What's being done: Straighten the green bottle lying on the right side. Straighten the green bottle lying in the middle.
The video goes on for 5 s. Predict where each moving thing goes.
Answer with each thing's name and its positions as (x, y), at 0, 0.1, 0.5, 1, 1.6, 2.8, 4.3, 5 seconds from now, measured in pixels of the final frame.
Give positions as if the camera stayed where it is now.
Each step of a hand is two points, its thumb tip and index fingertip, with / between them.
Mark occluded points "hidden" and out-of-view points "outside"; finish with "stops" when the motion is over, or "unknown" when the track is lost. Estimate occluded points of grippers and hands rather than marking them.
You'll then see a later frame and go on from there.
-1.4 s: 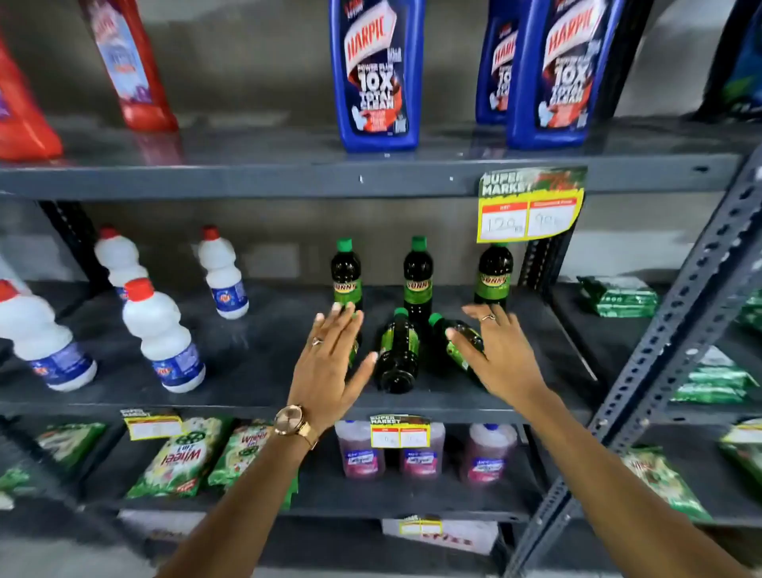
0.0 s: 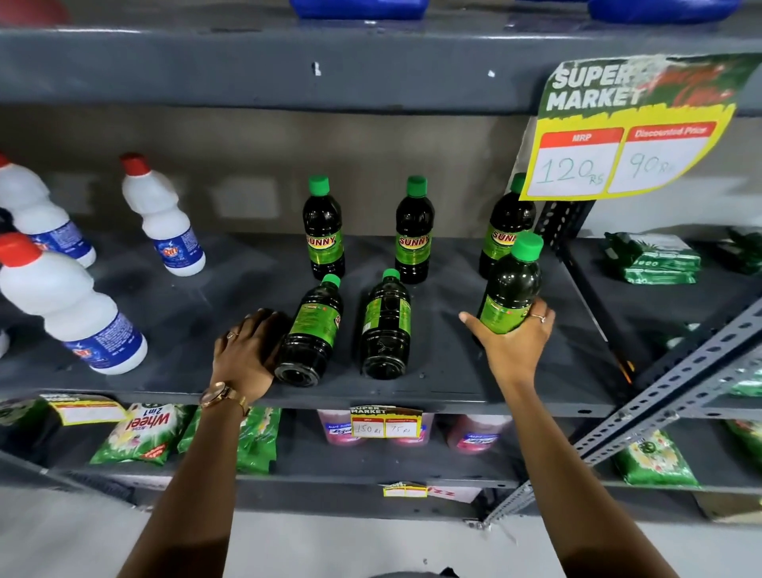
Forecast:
dark bottle with green cap and label: (510, 292) (507, 292) (502, 290) (511, 299) (543, 350) (550, 346) stops
dark bottle with green cap and label: (386, 327) (386, 327) (386, 327) (386, 327) (386, 327) (418, 300) (425, 330) (430, 345)
left hand: (283, 343)/(280, 315) (283, 343)/(280, 314) (283, 346)/(280, 316) (284, 349)/(281, 317) (283, 352)/(281, 316) (274, 332)/(263, 314) stops
right hand: (465, 317)/(517, 297) (471, 325)/(513, 298) (458, 319)/(510, 301) (477, 335)/(512, 314) (504, 384)/(558, 354) (389, 315)/(420, 305) (390, 365)/(427, 343) (390, 376)/(451, 346)

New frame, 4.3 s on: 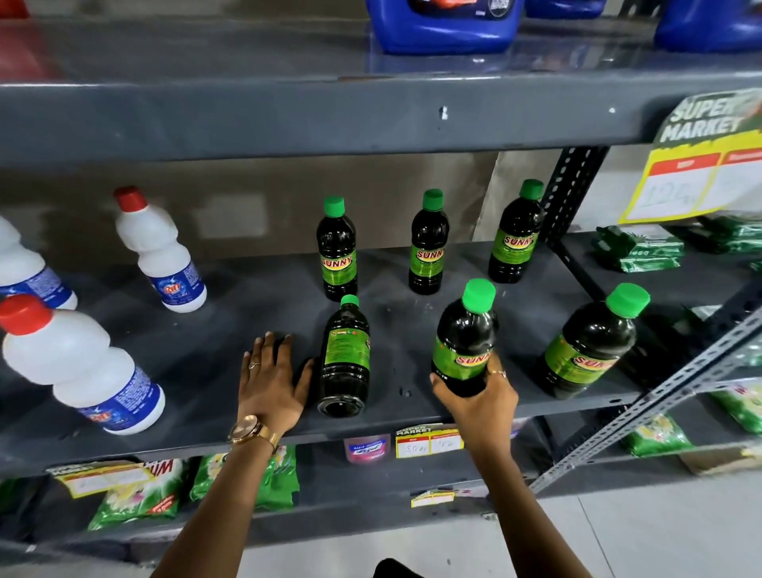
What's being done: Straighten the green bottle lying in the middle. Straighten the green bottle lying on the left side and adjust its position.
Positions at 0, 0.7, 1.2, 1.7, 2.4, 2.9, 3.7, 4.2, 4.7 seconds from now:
dark bottle with green cap and label: (463, 342) (472, 357) (471, 354) (471, 354) (471, 354) (471, 354) (471, 354) (471, 354) (464, 355)
dark bottle with green cap and label: (345, 359) (345, 359) (345, 359) (356, 330) (357, 309) (354, 316) (353, 362) stops
left hand: (308, 363)/(287, 340) (307, 363)/(286, 340) (292, 365)/(283, 345) (279, 359)/(260, 328) (291, 358)/(270, 327) (291, 358)/(269, 327) (292, 361)/(271, 331) (452, 444)/(424, 398) (498, 410)/(442, 368)
right hand: (433, 381)/(464, 355) (435, 393)/(489, 354) (330, 349)/(370, 375) (330, 341)/(356, 338) (327, 355)/(361, 313) (335, 371)/(362, 329) (340, 429)/(368, 363) (547, 427)/(566, 421) (561, 402)/(568, 367)

